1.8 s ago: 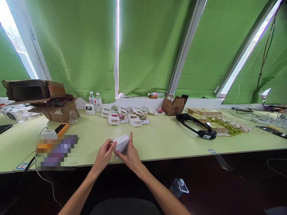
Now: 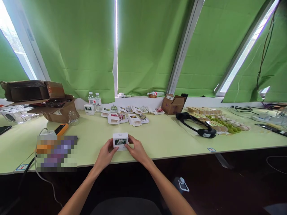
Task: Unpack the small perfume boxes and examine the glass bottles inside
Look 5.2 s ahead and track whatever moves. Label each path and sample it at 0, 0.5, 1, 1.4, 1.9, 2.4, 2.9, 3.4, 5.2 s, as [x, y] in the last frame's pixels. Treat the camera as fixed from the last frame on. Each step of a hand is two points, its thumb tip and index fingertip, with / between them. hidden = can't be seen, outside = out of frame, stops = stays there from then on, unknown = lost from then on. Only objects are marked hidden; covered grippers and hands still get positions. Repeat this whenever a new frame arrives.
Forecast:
small white box with dark green picture: [120, 141] [121, 142] [121, 141] [121, 140] [117, 136] [107, 129] [99, 125] [93, 119] [88, 111]
left hand: [118, 147]/[118, 140] [117, 145]/[115, 135] [118, 148]/[114, 135] [117, 147]/[114, 134] [115, 147]/[111, 137] [115, 147]/[111, 142] [116, 147]/[112, 143] [116, 148]/[115, 142] [118, 150]/[116, 143]
right hand: [127, 145]/[125, 135] [128, 143]/[127, 132] [124, 148]/[127, 133] [124, 148]/[125, 134] [119, 141]/[120, 130] [110, 132]/[112, 127] [101, 124]/[102, 121] [96, 118]/[97, 116] [87, 127]/[84, 125]

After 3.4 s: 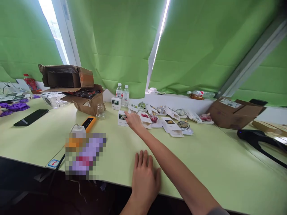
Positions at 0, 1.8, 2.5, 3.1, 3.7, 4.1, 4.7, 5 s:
small white box with dark green picture: [122, 118] [116, 106] stops
open white box with yellow flower picture: [171, 126] [171, 126] [171, 126] [171, 126] [171, 126] [176, 133] [175, 139] [175, 143]
round floral patterned tin: [183, 125] [183, 125] [183, 125] [183, 125] [183, 125] [189, 132] [190, 139] [189, 142]
flat white paper insert: [187, 132] [187, 132] [187, 132] [187, 132] [190, 134] [196, 142] [197, 152] [198, 159]
left hand: [157, 169]/[153, 158] [153, 167]/[152, 157] [156, 171]/[151, 160] [157, 172]/[151, 162] [158, 173]/[153, 163] [158, 173]/[153, 164] [160, 173]/[155, 164] [159, 173]/[155, 165]
right hand: [126, 118]/[127, 115] [116, 126]/[112, 123] [157, 142]/[153, 139] [193, 140]/[189, 133] [187, 141]/[182, 137] [192, 148]/[186, 145] [191, 157]/[186, 153] [190, 164]/[184, 158]

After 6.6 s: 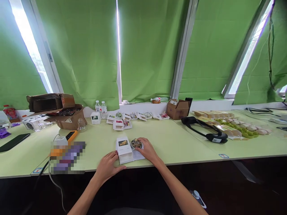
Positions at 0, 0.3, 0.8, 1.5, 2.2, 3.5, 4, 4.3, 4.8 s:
open white box with yellow flower picture: [124, 149] [124, 149] [124, 149] [124, 149] [124, 149] [130, 144] [128, 145] [125, 146] [123, 146]
round floral patterned tin: [136, 144] [136, 143] [134, 140] [133, 136] [137, 131] stops
flat white paper insert: [137, 155] [137, 155] [137, 155] [137, 155] [137, 155] [142, 141] [142, 143] stops
left hand: [124, 168]/[121, 158] [124, 167]/[121, 158] [125, 166]/[121, 157] [125, 166]/[121, 157] [124, 162]/[121, 157] [124, 165]/[125, 152] [125, 167]/[125, 152] [123, 161]/[121, 146] [123, 159]/[121, 147]
right hand: [137, 148]/[137, 140] [135, 148]/[136, 141] [134, 144]/[134, 139] [134, 140]/[135, 137] [137, 133]/[139, 131] [134, 148]/[138, 149] [132, 147]/[135, 151] [130, 149]/[131, 153] [135, 150]/[137, 152]

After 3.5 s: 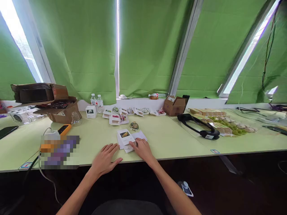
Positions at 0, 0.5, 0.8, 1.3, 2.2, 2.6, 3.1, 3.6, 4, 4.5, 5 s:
open white box with yellow flower picture: [126, 139] [124, 140] [121, 141] [119, 141] [119, 141] [120, 142] [122, 143] [121, 143] [119, 142] [121, 143] [119, 147]
flat white paper insert: [139, 137] [139, 139] [139, 139] [139, 140] [147, 139] stops
left hand: [120, 160]/[121, 147] [120, 161]/[121, 147] [118, 156]/[117, 141] [118, 154]/[117, 142] [119, 155]/[117, 142] [117, 152]/[116, 141] [118, 152]/[117, 142] [114, 148]/[118, 142] [113, 145]/[114, 141] [115, 147]/[117, 139] [118, 149]/[119, 141]
right hand: [131, 143]/[134, 144] [128, 142]/[131, 146] [126, 144]/[127, 148] [131, 145]/[133, 147] [125, 145]/[123, 142] [128, 142]/[125, 143] [129, 143]/[127, 140] [128, 144]/[125, 140] [127, 146]/[126, 138] [127, 146]/[124, 142] [124, 148]/[125, 154]

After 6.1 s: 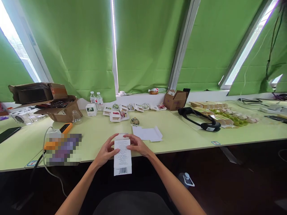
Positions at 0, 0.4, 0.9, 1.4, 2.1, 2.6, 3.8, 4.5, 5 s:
open white box with yellow flower picture: [122, 153] [122, 153] [121, 150] [121, 149] [123, 145] [122, 141] [119, 143] [121, 141] [122, 137]
left hand: [119, 149]/[118, 135] [119, 147]/[118, 136] [118, 144]/[114, 137] [117, 142]/[113, 135] [116, 142]/[117, 136] [116, 142]/[117, 137] stops
right hand: [128, 148]/[124, 138] [127, 147]/[128, 138] [127, 144]/[129, 136] [127, 144]/[128, 134] [129, 139]/[126, 138] [128, 140]/[126, 138] [125, 145]/[123, 140] [127, 143]/[121, 138] [130, 137]/[125, 140]

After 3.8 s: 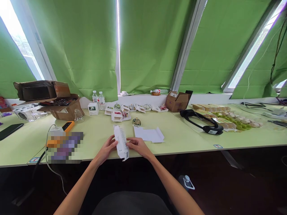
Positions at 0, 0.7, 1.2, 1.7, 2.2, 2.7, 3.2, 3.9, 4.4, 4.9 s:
open white box with yellow flower picture: [121, 143] [123, 141] [124, 137] stops
left hand: [117, 141]/[120, 135] [119, 140]/[117, 134] [118, 140]/[120, 134] [118, 140]/[119, 135] [118, 141]/[116, 130] [119, 141]/[120, 134] [118, 141]/[119, 132] [119, 143]/[119, 132] [120, 144]/[120, 133] [121, 146]/[121, 134]
right hand: [128, 145]/[125, 140] [129, 143]/[123, 138] [132, 137]/[127, 140] [132, 139]/[126, 138] [132, 137]/[127, 134] [132, 138]/[131, 129] [132, 139]/[129, 132] [130, 146]/[128, 132] [130, 146]/[128, 134] [130, 144]/[128, 134]

